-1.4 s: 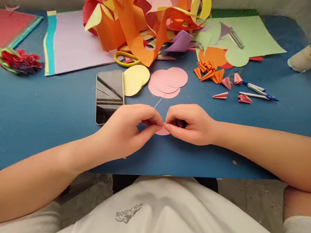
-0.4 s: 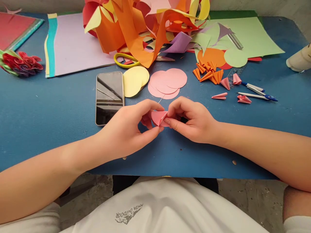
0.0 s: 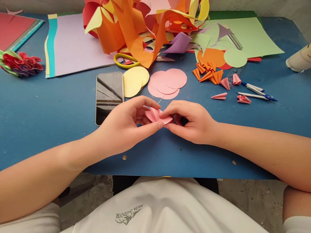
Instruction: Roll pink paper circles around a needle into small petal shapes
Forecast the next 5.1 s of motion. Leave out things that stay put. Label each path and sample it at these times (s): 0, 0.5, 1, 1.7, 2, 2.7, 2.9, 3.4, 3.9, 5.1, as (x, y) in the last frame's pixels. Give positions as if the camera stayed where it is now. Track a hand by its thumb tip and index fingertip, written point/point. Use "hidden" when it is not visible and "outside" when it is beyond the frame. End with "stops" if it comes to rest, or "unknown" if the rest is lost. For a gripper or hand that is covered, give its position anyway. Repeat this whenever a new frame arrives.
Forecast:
folded pink paper circle: (157, 116) (155, 115) (159, 118) (159, 137) (159, 135) (160, 136) (159, 135) (159, 133) (155, 115) (155, 116)
long thin metal needle: (160, 101) (160, 101) (160, 101) (154, 109) (164, 105) (161, 116) (160, 116) (160, 109) (173, 122) (177, 105)
left hand: (167, 125)/(161, 114) (160, 120)/(154, 125) (161, 120)/(161, 125) (159, 138)/(152, 145) (158, 136)/(153, 142) (160, 135)/(154, 143) (161, 133)/(153, 142) (163, 131)/(155, 140) (157, 114)/(153, 118) (160, 123)/(161, 112)
right hand: (165, 125)/(161, 122) (166, 121)/(163, 123) (164, 124)/(172, 129) (162, 121)/(153, 111) (166, 120)/(160, 119) (173, 115)/(173, 122) (173, 115)/(174, 122) (175, 114)/(170, 115) (174, 116)/(173, 115) (169, 114)/(172, 112)

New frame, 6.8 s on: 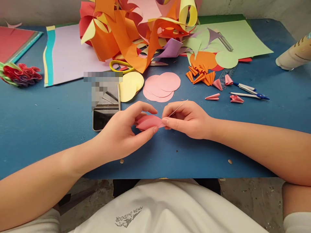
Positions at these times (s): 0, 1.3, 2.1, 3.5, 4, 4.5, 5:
folded pink paper circle: (150, 122) (149, 124) (150, 129) (157, 134) (157, 130) stops
long thin metal needle: (174, 111) (171, 116) (168, 119) (166, 119) (165, 123) (163, 121) (162, 118)
left hand: (159, 130)/(155, 116) (155, 128)/(156, 121) (155, 133)/(157, 129) (154, 135)/(154, 138) (156, 128)/(155, 134) (158, 130)/(156, 134) (162, 128)/(157, 133)
right hand: (160, 124)/(166, 127) (158, 128)/(164, 129) (159, 131)/(163, 132) (159, 131)/(162, 134) (158, 134)/(161, 132) (156, 135)/(160, 132) (161, 130)/(162, 130)

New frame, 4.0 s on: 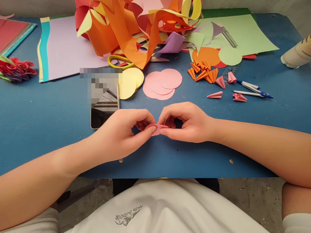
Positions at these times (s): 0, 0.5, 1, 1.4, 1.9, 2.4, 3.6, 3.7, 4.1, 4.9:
folded pink paper circle: (157, 129) (157, 128) (157, 127) (154, 121) (149, 119) (150, 119) (151, 123) stops
long thin metal needle: (165, 122) (164, 119) (163, 117) (161, 115) (166, 110) (171, 113) (170, 117) (170, 117) (171, 119) (169, 117)
left hand: (156, 127)/(156, 133) (158, 129)/(156, 133) (162, 127)/(157, 133) (162, 129)/(156, 126) (159, 123)/(149, 127) (160, 125)/(154, 129) (163, 130)/(160, 133) (163, 130)/(160, 133) (162, 132)/(158, 135) (161, 130)/(155, 137)
right hand: (158, 133)/(161, 131) (157, 134)/(160, 131) (161, 129)/(162, 129) (160, 122)/(159, 116) (158, 123)/(161, 119) (158, 130)/(157, 124) (158, 131)/(161, 131) stops

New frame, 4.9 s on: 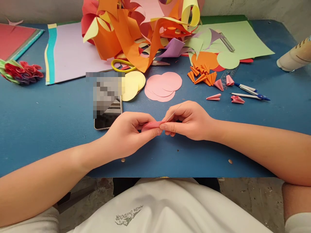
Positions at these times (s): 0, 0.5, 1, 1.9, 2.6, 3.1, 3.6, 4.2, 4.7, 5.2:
long thin metal needle: (170, 118) (171, 120) (170, 114) (168, 112) (169, 113) (167, 112) stops
left hand: (162, 130)/(156, 137) (161, 132)/(156, 142) (161, 129)/(157, 135) (159, 130)/(152, 140) (160, 129)/(155, 134) (159, 127)/(153, 134) (159, 126)/(152, 132) (159, 129)/(149, 136) (161, 129)/(155, 136) (158, 127)/(149, 135)
right hand: (159, 131)/(163, 131) (161, 133)/(165, 133) (160, 130)/(161, 130) (159, 129)/(163, 130) (161, 128)/(162, 128) (161, 124)/(162, 127) (160, 126)/(163, 127) (159, 125)/(163, 128) (159, 125)/(166, 128) (159, 124)/(165, 125)

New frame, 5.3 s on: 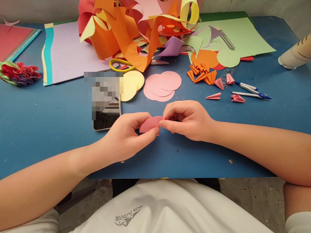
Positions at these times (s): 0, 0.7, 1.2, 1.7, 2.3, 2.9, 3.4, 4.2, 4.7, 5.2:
folded pink paper circle: (151, 123) (149, 124) (149, 124) (150, 123) (150, 124) (150, 126) (158, 137) (156, 128) stops
long thin metal needle: (168, 113) (166, 112) (166, 112) (166, 112) (165, 112) (167, 112) (168, 140) (164, 138) stops
left hand: (159, 130)/(149, 138) (159, 130)/(148, 137) (159, 130)/(148, 136) (158, 128)/(151, 136) (157, 129)/(150, 138) (156, 130)/(141, 140) (156, 144)/(152, 153) (161, 128)/(148, 144) (159, 124)/(148, 143) (158, 126)/(150, 142)

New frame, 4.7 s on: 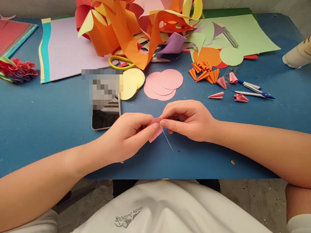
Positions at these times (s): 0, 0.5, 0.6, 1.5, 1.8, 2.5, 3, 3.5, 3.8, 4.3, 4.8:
folded pink paper circle: (156, 129) (157, 129) (157, 129) (155, 124) (158, 126) (168, 97) (164, 104) (164, 108) (163, 107) (161, 108) (159, 107)
long thin metal needle: (166, 137) (166, 137) (166, 137) (170, 138) (170, 138) (174, 114) (171, 123) (168, 128) (165, 127) hidden hidden
left hand: (159, 124)/(149, 143) (159, 125)/(151, 142) (160, 124)/(149, 141) (160, 123)/(148, 138) (163, 123)/(150, 138) (181, 108)/(177, 107) (178, 114)/(171, 113) (177, 114)/(166, 117) (174, 113)/(169, 118) (174, 114)/(166, 116) (170, 111)/(170, 115)
right hand: (160, 125)/(160, 127) (160, 125)/(163, 126) (160, 124)/(164, 125) (159, 126)/(159, 127) (160, 127)/(163, 126) (173, 96)/(175, 98) (172, 106)/(173, 107) (171, 111)/(175, 113) (171, 111)/(175, 112) (170, 113)/(176, 114) (166, 113)/(170, 110)

